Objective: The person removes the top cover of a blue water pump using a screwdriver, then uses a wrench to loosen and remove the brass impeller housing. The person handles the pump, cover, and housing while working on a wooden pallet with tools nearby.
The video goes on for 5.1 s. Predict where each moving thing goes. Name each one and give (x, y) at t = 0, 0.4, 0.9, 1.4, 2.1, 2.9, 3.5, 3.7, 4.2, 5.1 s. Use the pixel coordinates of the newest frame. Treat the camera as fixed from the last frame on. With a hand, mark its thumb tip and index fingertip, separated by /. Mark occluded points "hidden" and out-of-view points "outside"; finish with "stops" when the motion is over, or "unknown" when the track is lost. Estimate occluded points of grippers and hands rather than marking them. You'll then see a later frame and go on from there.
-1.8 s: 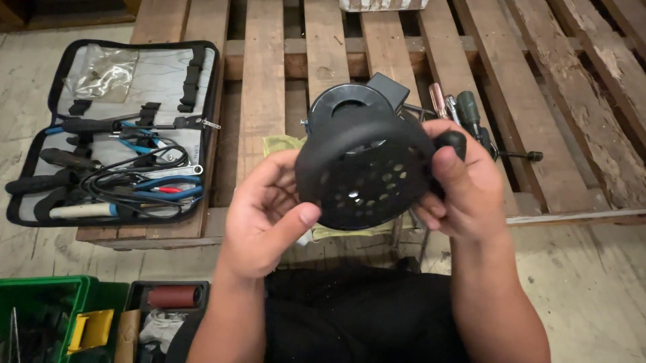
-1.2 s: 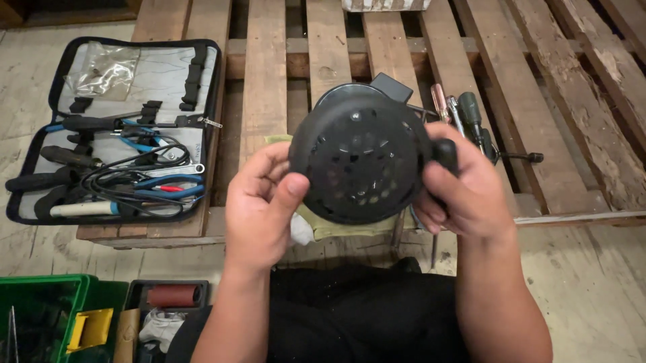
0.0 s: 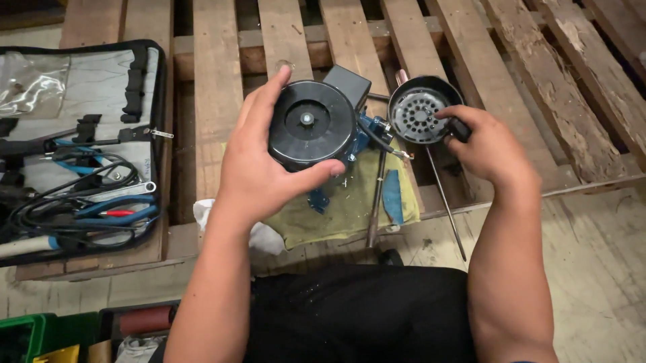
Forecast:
black perforated fan cover: (424, 111) (446, 99) (539, 103) (520, 112) stops
black-handled screwdriver: (459, 131) (490, 117) (554, 123) (568, 119) (566, 117) (569, 116) (568, 115) (561, 115) (563, 117) (573, 113)
left hand: (340, 166)/(287, 69) (327, 169)/(288, 66) (336, 179)/(283, 63) (312, 170)/(272, 64) (326, 175)/(284, 75) (278, 154)/(252, 85) (303, 159)/(268, 89) (332, 163)/(273, 101) (359, 165)/(327, 72) (318, 171)/(277, 73)
right hand: (453, 143)/(438, 117) (466, 116)/(471, 102) (538, 121)/(548, 112) (556, 112)/(566, 102) (551, 94)/(565, 82) (553, 95)/(567, 83) (550, 94)/(564, 84) (544, 94)/(560, 84) (546, 94)/(560, 84) (551, 91)/(562, 82)

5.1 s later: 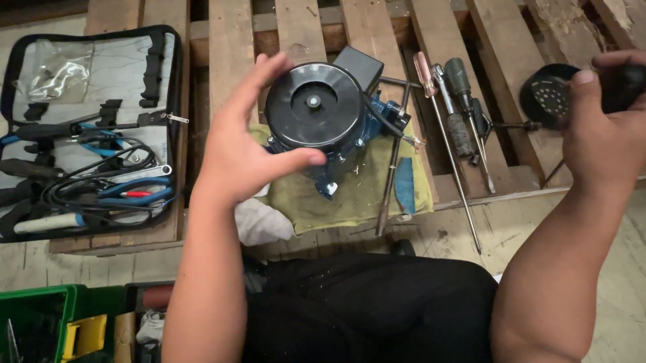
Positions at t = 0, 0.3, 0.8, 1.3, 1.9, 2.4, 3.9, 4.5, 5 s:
blue water pump: (325, 123) (322, 124) (315, 126) (306, 116) (302, 129) (302, 129) (284, 138) (281, 162) (281, 162)
black-handled screwdriver: (611, 101) (602, 102) (559, 134) (560, 138) (556, 141) (554, 140) (504, 112) (486, 119) (488, 120)
left hand: (326, 160)/(286, 58) (348, 168)/(293, 78) (366, 149)/(278, 39) (326, 138)/(299, 48) (338, 153)/(268, 42) (352, 159)/(281, 51) (261, 146)/(264, 109) outside/(37, 57) unknown
right hand: (586, 76)/(600, 66) (577, 76)/(587, 68) (575, 76)/(579, 66) (581, 80)/(580, 72) (571, 80)/(576, 76) (571, 83)/(572, 75) (479, 97)/(481, 91) (461, 108)/(462, 106) (466, 111)/(468, 105)

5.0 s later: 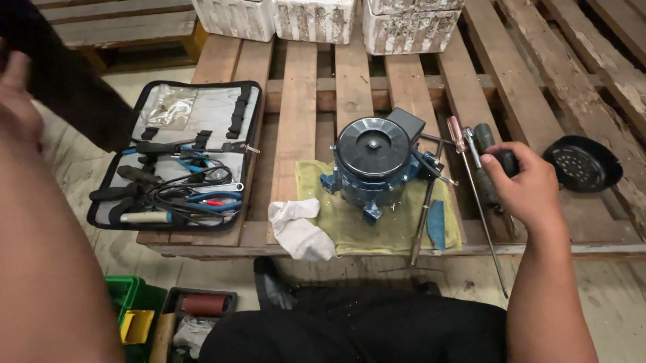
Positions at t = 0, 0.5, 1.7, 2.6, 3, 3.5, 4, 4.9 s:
black-handled screwdriver: (507, 167) (504, 167) (465, 205) (447, 190) (449, 198) (450, 199) (447, 189) (450, 189)
white cardboard box: hidden (18, 45) (347, 192) (361, 182) (381, 170) (387, 163) (376, 168) (379, 166)
right hand: (488, 159)/(490, 155) (485, 158)/(487, 154) (450, 181)/(436, 166) (435, 164)/(424, 144) (448, 157)/(441, 141) (452, 164)/(452, 138) (430, 177)/(437, 149) (441, 180)/(452, 146)

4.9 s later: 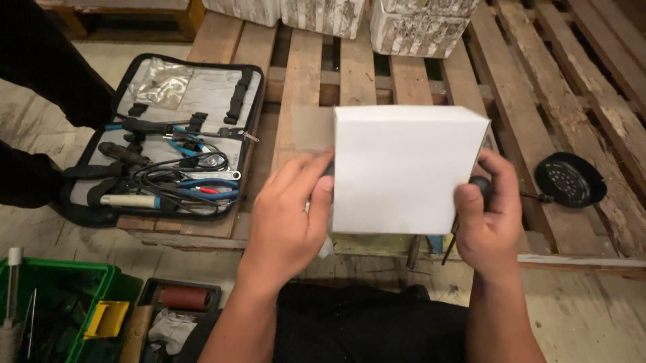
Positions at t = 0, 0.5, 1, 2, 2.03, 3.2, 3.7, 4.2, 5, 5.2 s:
black perforated fan cover: hidden hidden hidden (329, 146) (333, 144) (465, 208) (406, 223) (395, 207) (401, 184) (374, 165)
black-handled screwdriver: (473, 199) (466, 195) (472, 196) (562, 217) (570, 219) (530, 227) (494, 233) (464, 238) (458, 228) (472, 224)
white cardboard box: (404, 169) (384, 179) (390, 183) (588, 106) (596, 109) (508, 149) stops
left hand: (325, 177)/(334, 150) (301, 183)/(321, 172) (313, 187)/(317, 192) (284, 180)/(260, 110) (288, 179)/(266, 111) (373, 242)/(396, 244) (366, 313)/(325, 140) (322, 227)/(340, 191) (393, 268)/(355, 141) (348, 242)/(320, 129)
right hand: (468, 189)/(477, 155) (466, 186)/(468, 150) (472, 199)/(472, 155) outside/(632, 149) outside/(632, 164) (489, 213)/(531, 151) (425, 226)/(434, 221) (445, 256)/(427, 233) (438, 232)/(431, 226) (453, 225)/(441, 219)

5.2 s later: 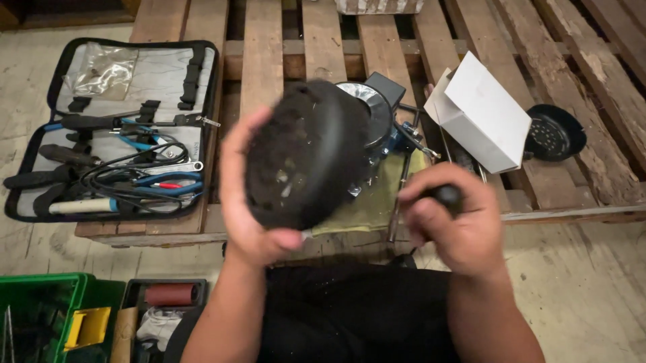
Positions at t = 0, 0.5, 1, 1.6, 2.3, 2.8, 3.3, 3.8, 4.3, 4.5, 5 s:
black perforated fan cover: (305, 156) (252, 118) (266, 131) (267, 124) stops
blue water pump: (370, 126) (370, 126) (370, 126) (370, 126) (366, 142) (355, 143) (330, 145) (331, 157) (342, 154) (341, 147) (348, 151)
black-handled screwdriver: (439, 204) (498, 195) (491, 186) (532, 173) (426, 154) (435, 152) (421, 159) (419, 165) (428, 169) (438, 176) (447, 169)
left hand: (297, 243)/(261, 115) (275, 153)/(222, 91) (289, 155)/(242, 124) (290, 151)/(287, 153) (415, 132)/(381, 81) (356, 170)/(336, 116) (291, 170)/(276, 122) (315, 174)/(284, 132) (323, 163)/(291, 125) (324, 154)/(300, 108) (325, 155)/(308, 114)
right hand: (419, 207)/(408, 200) (503, 163)/(492, 162) (496, 150)/(488, 148) (562, 149)/(572, 118) (408, 157)/(415, 138) (409, 138)/(414, 128) (405, 127)/(402, 125) (405, 138)/(395, 136) (407, 166)/(406, 154) (403, 173)/(415, 154) (423, 168)/(421, 149)

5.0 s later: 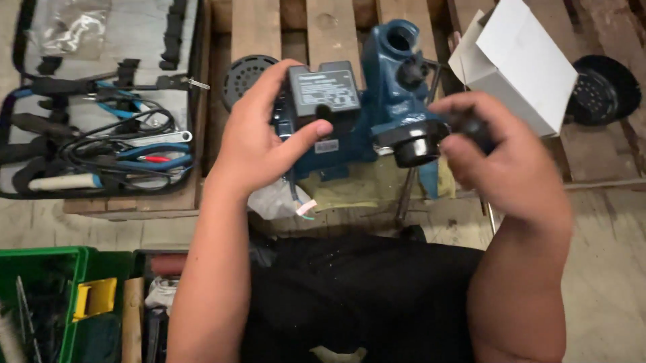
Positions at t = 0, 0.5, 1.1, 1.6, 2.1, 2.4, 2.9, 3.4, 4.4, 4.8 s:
blue water pump: (353, 119) (343, 120) (345, 120) (346, 121) (353, 125) (385, 114) (360, 97) (349, 62) (333, 87) (339, 74)
black-handled screwdriver: (476, 139) (449, 118) (440, 137) (447, 152) stops
left hand: (325, 124)/(304, 71) (313, 127)/(290, 80) (310, 128)/(287, 80) (311, 129)/(278, 80) (426, 189)/(367, 139) (390, 180)/(354, 74) (296, 31)/(297, 28) (357, 106)/(307, 31) (368, 180)/(336, 70) (375, 151)/(346, 78)
right hand: (446, 138)/(443, 113) (435, 126)/(453, 97) (431, 120)/(448, 108) (443, 36)/(397, 29) (416, 63)/(376, 55) (471, 83)/(437, 49) (399, 18)/(399, 19) outside/(366, 1) (387, 16)/(375, 8) (492, 74)/(479, 69)

